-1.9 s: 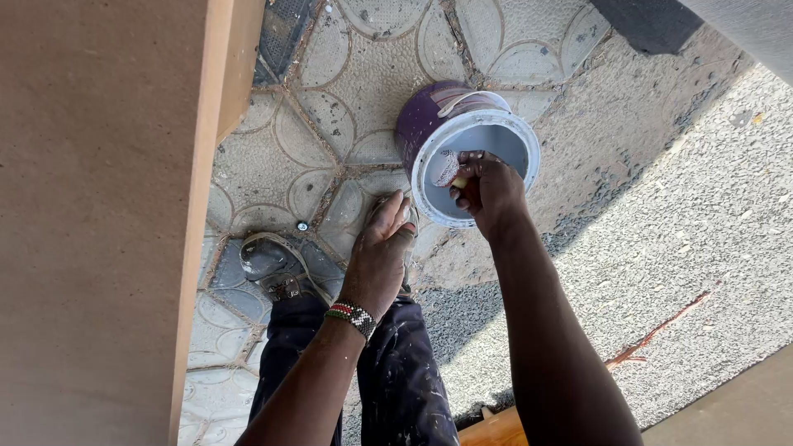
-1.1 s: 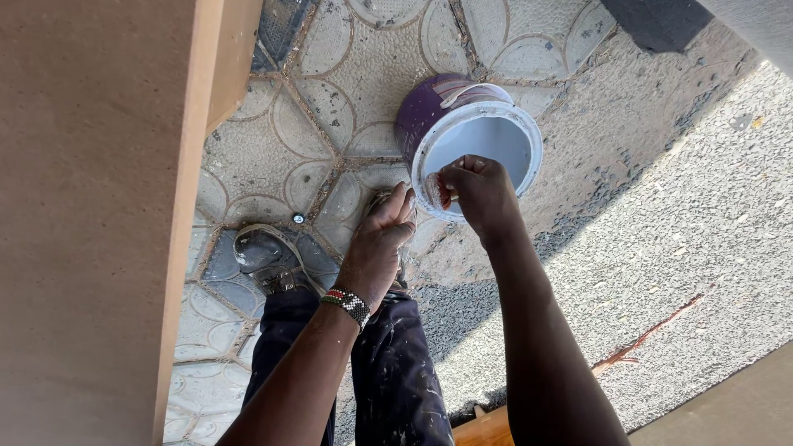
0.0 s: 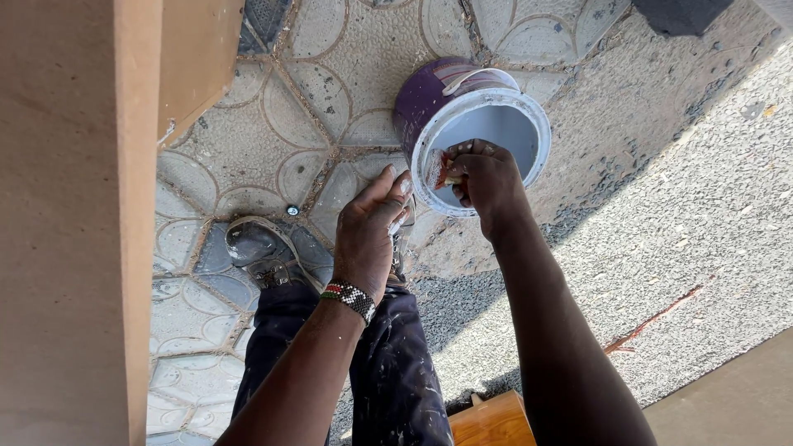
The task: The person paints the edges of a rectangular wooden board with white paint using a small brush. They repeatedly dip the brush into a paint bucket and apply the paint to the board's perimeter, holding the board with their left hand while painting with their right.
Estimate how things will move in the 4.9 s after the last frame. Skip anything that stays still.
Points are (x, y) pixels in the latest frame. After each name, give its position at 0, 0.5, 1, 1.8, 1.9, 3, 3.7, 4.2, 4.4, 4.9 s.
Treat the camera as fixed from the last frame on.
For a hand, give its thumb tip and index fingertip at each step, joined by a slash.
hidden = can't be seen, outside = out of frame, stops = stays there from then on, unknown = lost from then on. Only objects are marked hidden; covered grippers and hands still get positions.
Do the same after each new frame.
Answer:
small paint-soaked sponge brush: (439, 170) (439, 175) (438, 191) (454, 134) (454, 144) (457, 194) (383, 83) outside (286, 131) (280, 86)
left hand: (406, 194)/(396, 167) (406, 206)/(400, 171) (406, 212)/(402, 169) (408, 215)/(401, 170) (408, 214)/(401, 170) (397, 222)/(393, 182) unknown
right hand: (453, 170)/(447, 163) (448, 167)/(442, 167) (448, 181)/(438, 184) (462, 133)/(456, 131) (469, 141)/(463, 139) (456, 179)/(451, 182) (397, 119)/(426, 92) unknown

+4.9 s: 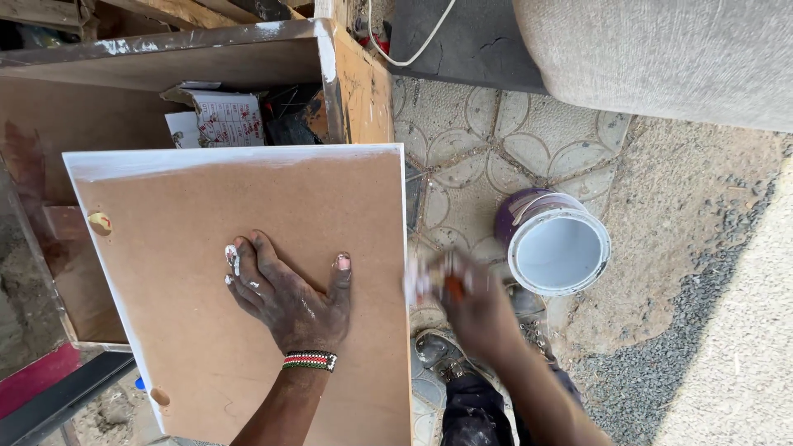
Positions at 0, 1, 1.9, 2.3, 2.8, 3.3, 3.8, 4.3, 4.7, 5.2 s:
small paint-soaked sponge brush: (425, 281) (422, 249) (427, 103) (433, 270) (441, 378) (424, 148) (430, 332) (412, 208) (426, 179) (423, 206)
left hand: (351, 256)/(257, 233) (349, 254)/(255, 234) (339, 254)/(252, 235) (343, 250)/(255, 233) (338, 252)/(257, 234) stops
right hand: (433, 269)/(427, 275) (433, 248)/(432, 252) (429, 108)/(434, 89) (440, 275)/(446, 293) (444, 381)/(441, 375) (422, 149)/(439, 145) (443, 321)/(435, 323) (403, 196)/(390, 203) (425, 183)/(432, 178) (433, 204)/(426, 204)

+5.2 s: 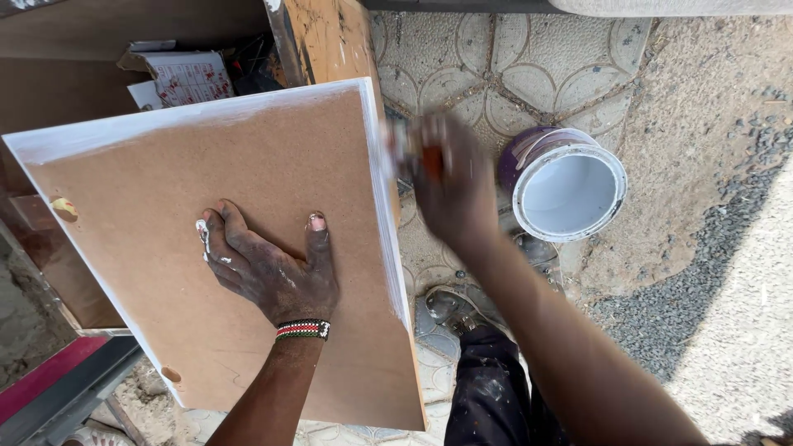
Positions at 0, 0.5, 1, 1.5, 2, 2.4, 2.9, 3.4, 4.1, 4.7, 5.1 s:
small paint-soaked sponge brush: (403, 151) (429, 341) (370, 57) (361, 179) (385, 298) (368, 4) (421, 284) (396, 22) (400, 217) (405, 171) (419, 266)
left hand: (313, 216)/(224, 206) (316, 216)/(228, 203) (314, 216)/(225, 206) (305, 215)/(220, 204) (299, 213)/(222, 202) (295, 216)/(223, 205) (305, 218)/(240, 195) (305, 221)/(243, 195) (307, 218)/(252, 193) (338, 224)/(248, 193) (344, 230)/(255, 197)
right hand: (413, 147)/(408, 150) (429, 344)/(433, 343) (381, 66)/(366, 78) (369, 174)/(370, 172) (389, 313)/(390, 307) outside/(413, 21) (412, 284)/(423, 299) (402, 26)/(397, 17) (388, 214)/(385, 214) (397, 180)/(412, 171) (417, 256)/(428, 261)

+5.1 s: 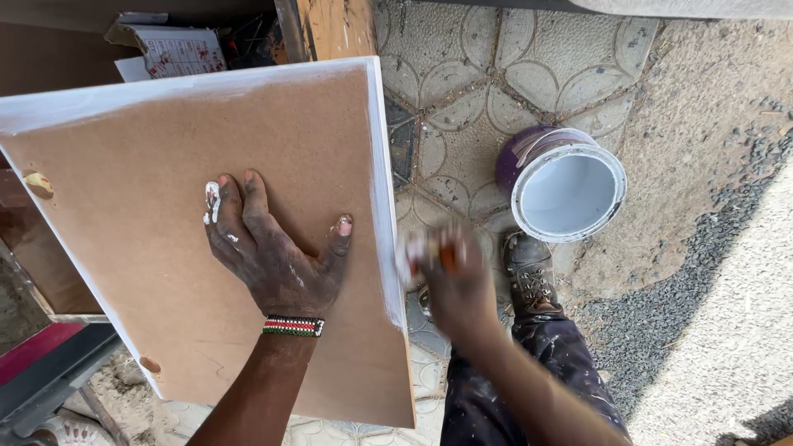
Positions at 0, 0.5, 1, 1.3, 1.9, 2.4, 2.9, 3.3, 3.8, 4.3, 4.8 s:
small paint-soaked sponge brush: (420, 258) (416, 320) (428, 436) (456, 423) (544, 181) (539, 182) (542, 209) (493, 259) (446, 349) (452, 364) (388, 167)
left hand: (344, 216)/(250, 177) (324, 210)/(248, 176) (328, 338)/(320, 299) (358, 358)/(347, 329) (540, 298)/(531, 285) (528, 273)/(513, 254) (528, 284)/(514, 261) (487, 379)/(493, 352) (337, 225)/(267, 209) (357, 230)/(266, 204) (351, 228)/(258, 206)
right hand: (419, 247)/(429, 253) (411, 322)/(429, 322) (425, 429)/(429, 417) (455, 415)/(459, 403) (543, 180)/(557, 188) (547, 174)/(542, 177) (545, 199)/(539, 201) (514, 261)/(501, 247) (453, 354)/(452, 345) (448, 364)/(459, 366) (376, 150)/(395, 168)

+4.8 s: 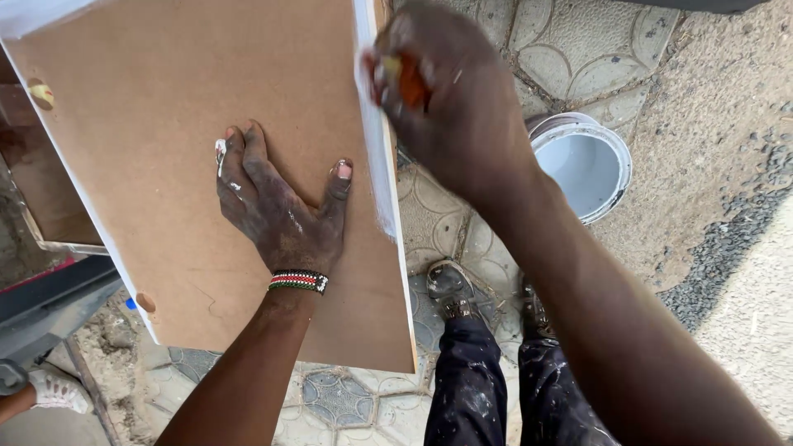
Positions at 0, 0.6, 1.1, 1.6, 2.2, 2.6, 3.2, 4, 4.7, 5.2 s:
small paint-soaked sponge brush: (384, 74) (420, 285) (431, 370) (430, 370) (440, 380) (432, 381) (425, 305) (407, 406) (343, 91) outside
left hand: (344, 163)/(251, 128) (362, 196)/(289, 132) (354, 180)/(288, 133) (356, 181)/(290, 134) (351, 178)/(288, 133) (351, 179)/(290, 134) (350, 172)/(290, 129) (338, 177)/(291, 132) (344, 184)/(288, 130) (352, 181)/(288, 130)
right hand: (373, 53)/(391, 76) (418, 295)/(422, 288) (439, 372)/(432, 383) (436, 377)/(430, 380) (441, 384)/(441, 392) (437, 384)/(434, 392) (423, 306)/(428, 314) (408, 436)/(398, 412) (386, 112)/(356, 88) outside

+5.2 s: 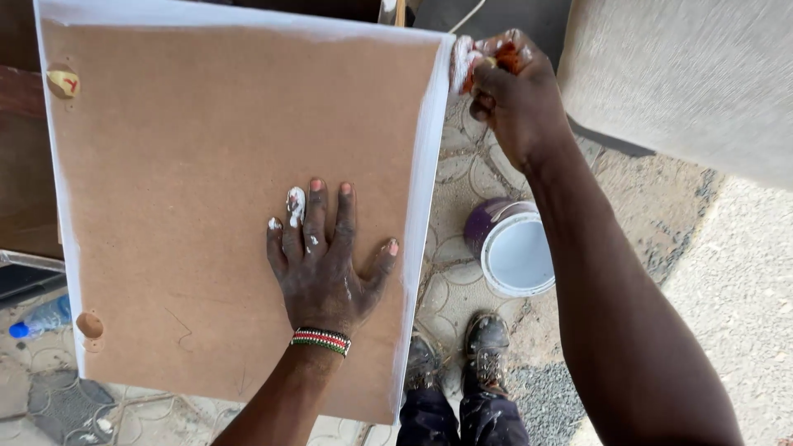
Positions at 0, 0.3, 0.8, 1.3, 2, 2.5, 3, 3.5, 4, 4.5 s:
small paint-soaked sponge brush: (470, 64) (435, 274) (432, 341) (424, 351) (394, 337) (404, 418) (434, 316) (435, 308) (432, 415) (434, 334)
left hand: (392, 240)/(346, 187) (391, 236)/(342, 187) (388, 235)/(344, 187) (397, 237)/(340, 185) (400, 237)/(347, 185) (392, 237)/(341, 186) (395, 236)/(339, 184) (381, 237)/(339, 188) (373, 235)/(332, 186) (368, 227)/(333, 184)
right hand: (474, 67)/(486, 65) (430, 274)/(440, 279) (439, 334)/(431, 335) (424, 351)/(429, 351) (392, 311)/(370, 316) (396, 398)/(401, 406) (430, 316)/(440, 317) (441, 304)/(436, 301) (435, 413)/(432, 415) (436, 330)/(446, 343)

